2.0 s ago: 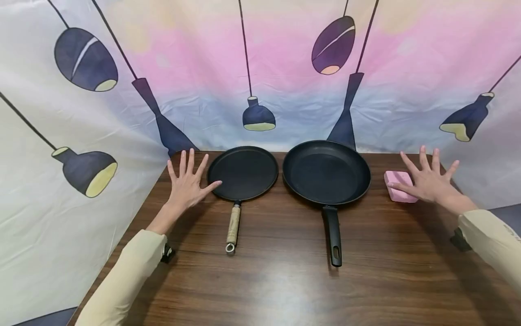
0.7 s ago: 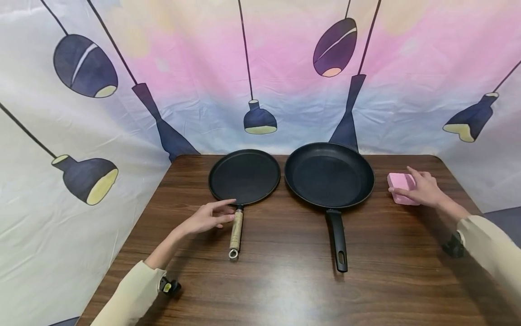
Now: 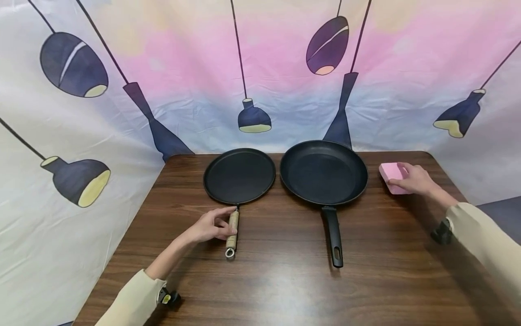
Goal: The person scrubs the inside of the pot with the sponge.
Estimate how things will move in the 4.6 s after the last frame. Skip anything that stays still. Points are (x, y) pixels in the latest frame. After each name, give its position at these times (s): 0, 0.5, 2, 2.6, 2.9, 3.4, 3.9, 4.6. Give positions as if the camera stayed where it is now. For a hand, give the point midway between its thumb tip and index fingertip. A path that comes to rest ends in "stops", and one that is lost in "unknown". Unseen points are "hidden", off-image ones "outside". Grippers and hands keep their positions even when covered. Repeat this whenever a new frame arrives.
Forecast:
pink sponge: (396, 177) (377, 160) (258, 167) (253, 178) (249, 180) (244, 184) (234, 187) (221, 187)
right hand: (392, 172) (370, 155) (250, 167) (245, 180) (242, 184) (240, 188) (229, 193) (216, 191)

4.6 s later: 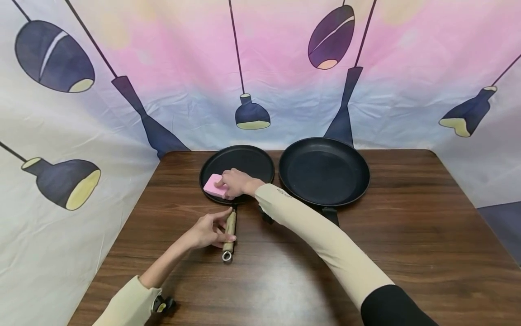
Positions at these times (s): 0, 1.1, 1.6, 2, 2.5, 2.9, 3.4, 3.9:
pink sponge: (217, 187) (221, 162) (229, 157) (246, 156) (252, 163) (249, 176) (234, 188) (233, 188)
right hand: (213, 191) (212, 166) (220, 162) (238, 161) (245, 168) (242, 181) (229, 194) (229, 192)

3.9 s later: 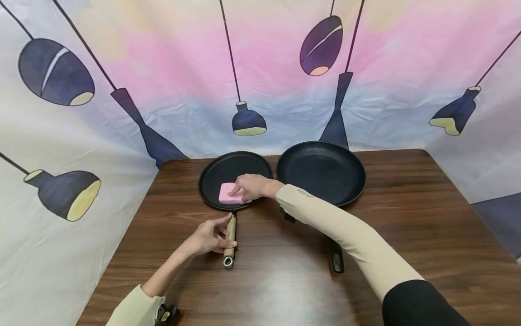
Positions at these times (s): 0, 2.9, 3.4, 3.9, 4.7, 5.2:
pink sponge: (232, 193) (215, 190) hidden hidden (224, 194) (241, 184)
right hand: (228, 197) (213, 190) unknown

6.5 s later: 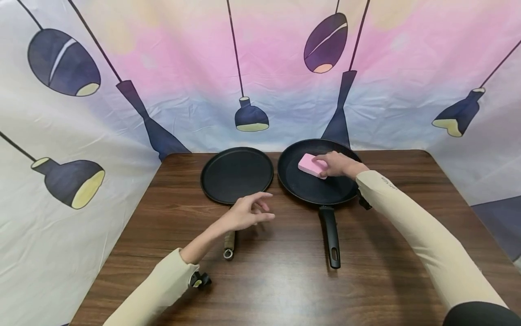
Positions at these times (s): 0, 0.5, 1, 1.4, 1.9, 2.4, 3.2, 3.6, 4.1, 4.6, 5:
pink sponge: (313, 166) (306, 163) (322, 151) (338, 154) (355, 170) (349, 188) (297, 177) (296, 165) (301, 156) (321, 149) (342, 151)
left hand: (266, 207) (306, 219) (329, 229) stops
right hand: (310, 168) (302, 166) (317, 157) (335, 158) (348, 172) (343, 189) (290, 173) (287, 164) (295, 161) (317, 153) (339, 153)

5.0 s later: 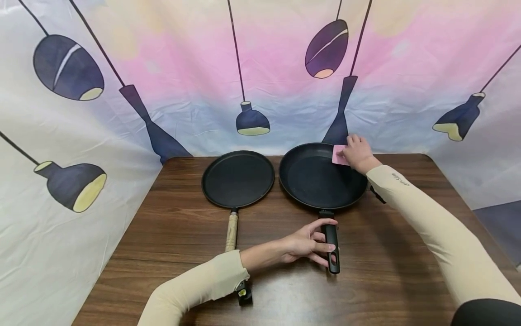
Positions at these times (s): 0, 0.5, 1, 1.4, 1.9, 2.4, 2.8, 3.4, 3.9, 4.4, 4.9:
pink sponge: (343, 155) (359, 171) (355, 194) (329, 196) (300, 182) (306, 164) (330, 166) (336, 182) (311, 188) (305, 167) (327, 162)
right hand: (340, 157) (357, 174) (344, 197) (319, 198) (292, 185) (301, 168) (325, 169) (327, 186) (303, 192) (298, 172) (323, 164)

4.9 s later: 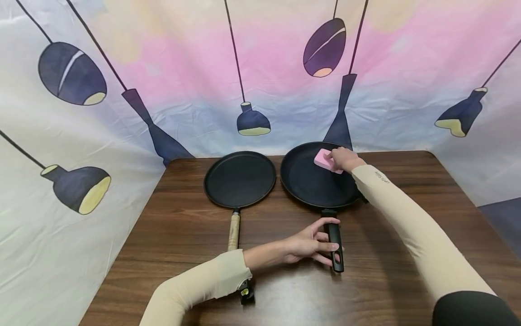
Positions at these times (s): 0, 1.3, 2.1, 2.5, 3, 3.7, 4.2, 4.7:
pink sponge: (328, 161) (306, 184) (308, 166) (310, 186) (309, 180) (315, 170) (320, 193) (318, 171)
right hand: (324, 163) (300, 187) (301, 168) (305, 189) (304, 183) (310, 173) (316, 193) (314, 174)

